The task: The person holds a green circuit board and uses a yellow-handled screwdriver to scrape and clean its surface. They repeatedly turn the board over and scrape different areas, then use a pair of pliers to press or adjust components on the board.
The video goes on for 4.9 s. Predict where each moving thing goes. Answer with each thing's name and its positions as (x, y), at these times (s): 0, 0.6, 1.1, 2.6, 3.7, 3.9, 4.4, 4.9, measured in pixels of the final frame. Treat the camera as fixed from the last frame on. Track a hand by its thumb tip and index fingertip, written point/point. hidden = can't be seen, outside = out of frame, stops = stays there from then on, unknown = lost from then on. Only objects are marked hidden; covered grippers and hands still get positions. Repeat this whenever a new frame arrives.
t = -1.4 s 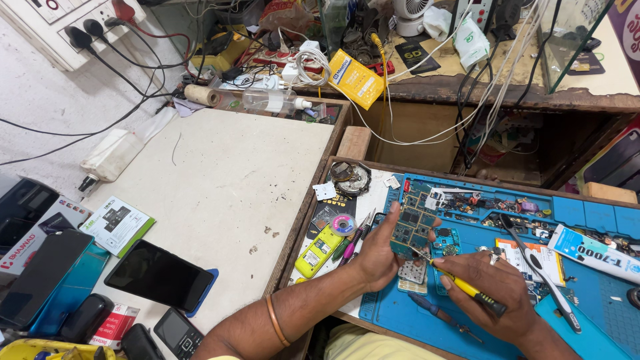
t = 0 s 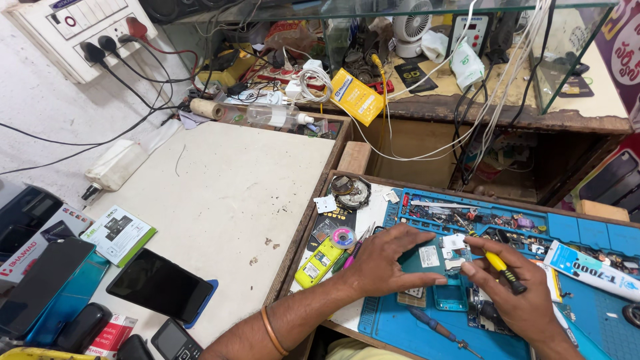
green circuit board: (433, 257) (449, 240) (450, 238) (445, 240) (440, 250) (440, 254) stops
yellow and black handled screwdriver: (499, 265) (520, 257) (518, 254) (511, 259) (484, 265) (480, 267) (478, 271) (477, 276)
left hand: (438, 286)/(434, 236) (417, 244)/(421, 220) (410, 231)/(419, 224) (411, 232)/(411, 226) (409, 226)/(416, 229) (411, 229)/(418, 233) (413, 233)/(416, 238) (413, 233)/(421, 237)
right hand: (469, 271)/(470, 244) (491, 254)/(492, 232) (487, 258)/(496, 226) (479, 264)/(489, 231) (452, 286)/(466, 238) (451, 288)/(462, 241) (454, 287)/(459, 243) (448, 291)/(458, 245)

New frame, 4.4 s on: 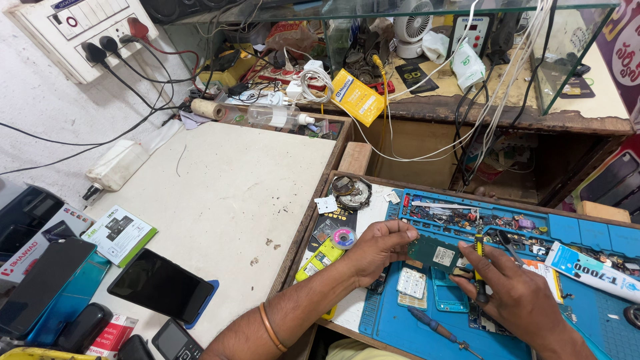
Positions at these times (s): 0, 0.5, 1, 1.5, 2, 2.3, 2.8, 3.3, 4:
green circuit board: (441, 254) (439, 257) (439, 260) (439, 260) (440, 259) (437, 257) (438, 261) (440, 257) (444, 274)
yellow and black handled screwdriver: (479, 270) (478, 275) (476, 276) (475, 276) (478, 273) (473, 271) (477, 274) (485, 270) (498, 275)
left hand: (414, 232)/(417, 237) (414, 232)/(422, 236) (419, 240)/(419, 241) (416, 239)/(419, 240) (417, 239)/(420, 239) (416, 235)/(418, 237) (417, 236)/(416, 236) (415, 232)/(417, 234) (426, 247)/(426, 272)
right hand: (454, 286)/(460, 241) (449, 290)/(459, 244) (448, 292)/(457, 248) (447, 294)/(456, 248) (450, 289)/(461, 246) (450, 290)/(462, 248) (451, 294)/(461, 246) (456, 293)/(466, 239) (479, 280)/(473, 267)

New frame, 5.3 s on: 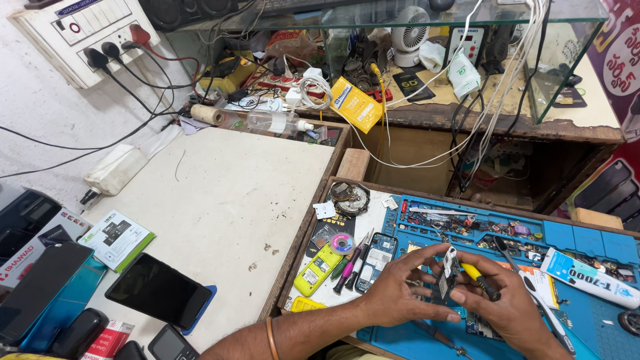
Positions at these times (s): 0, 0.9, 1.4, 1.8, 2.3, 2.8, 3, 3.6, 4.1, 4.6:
green circuit board: (447, 275) (450, 276) (451, 279) (449, 274) (438, 266) (439, 277) (439, 279) (439, 278) (435, 280) (435, 281)
yellow and black handled screwdriver: (474, 273) (474, 276) (477, 276) (476, 274) (495, 267) (494, 272) (493, 274) (492, 274) (489, 274) (486, 275)
left hand: (448, 317)/(447, 245) (449, 319)/(449, 247) (451, 322)/(453, 249) (449, 315)/(452, 247) (417, 248)/(448, 264) (422, 256)/(453, 271) (421, 258)/(450, 270) (421, 257)/(445, 269) (422, 260)/(448, 271) (422, 261)/(448, 274)
right hand: (457, 292)/(458, 259) (454, 300)/(456, 260) (459, 296)/(459, 263) (460, 290)/(456, 258) (477, 274)/(475, 254) (478, 277)/(472, 266) (476, 279)/(470, 266) (477, 278)/(469, 265) (473, 281)/(467, 268) (471, 282)/(465, 268)

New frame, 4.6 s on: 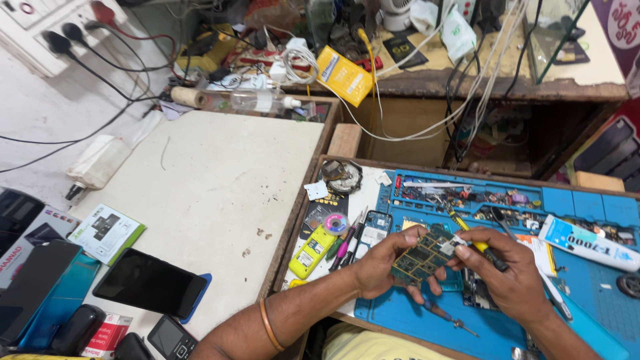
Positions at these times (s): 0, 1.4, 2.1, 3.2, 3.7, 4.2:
green circuit board: (427, 255) (430, 250) (425, 254) (400, 222) (401, 223) (409, 228)
left hand: (413, 236)/(440, 247) (415, 228)/(441, 242) (415, 230)/(443, 246) (379, 199)/(426, 217) (381, 201)/(425, 222) (410, 221)/(427, 217)
right hand: (464, 253)/(458, 240) (468, 248)/(460, 237) (464, 252)/(457, 240) (471, 242)/(462, 232) stops

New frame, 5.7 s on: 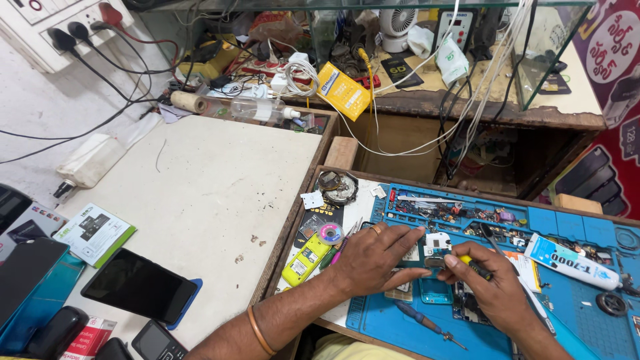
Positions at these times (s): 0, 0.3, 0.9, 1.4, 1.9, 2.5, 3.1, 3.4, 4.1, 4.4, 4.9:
green circuit board: (424, 251) (423, 251) (388, 228) (382, 221) (382, 222) (380, 222) (381, 223) (389, 233) (390, 227) (391, 228) (387, 223)
yellow and black handled screwdriver: (467, 260) (467, 260) (466, 262) (453, 273) (452, 271) (451, 269) (449, 268) (450, 269) (455, 277) stops
left hand: (425, 278)/(419, 230) (425, 279)/(417, 231) (392, 222)/(405, 219) (364, 201)/(404, 220) (361, 207)/(406, 220) (362, 207)/(406, 219) (361, 204)/(403, 221) (369, 212)/(413, 232) (371, 206)/(416, 225) (372, 206)/(417, 227) (366, 204)/(412, 221)
right hand: (451, 260)/(444, 264) (452, 261)/(444, 264) (448, 267)/(443, 261) (436, 282)/(434, 269) (434, 283)/(435, 269) (435, 284)/(435, 271) (433, 284)/(434, 272) (434, 284)/(434, 272) (441, 279)/(440, 263) stops

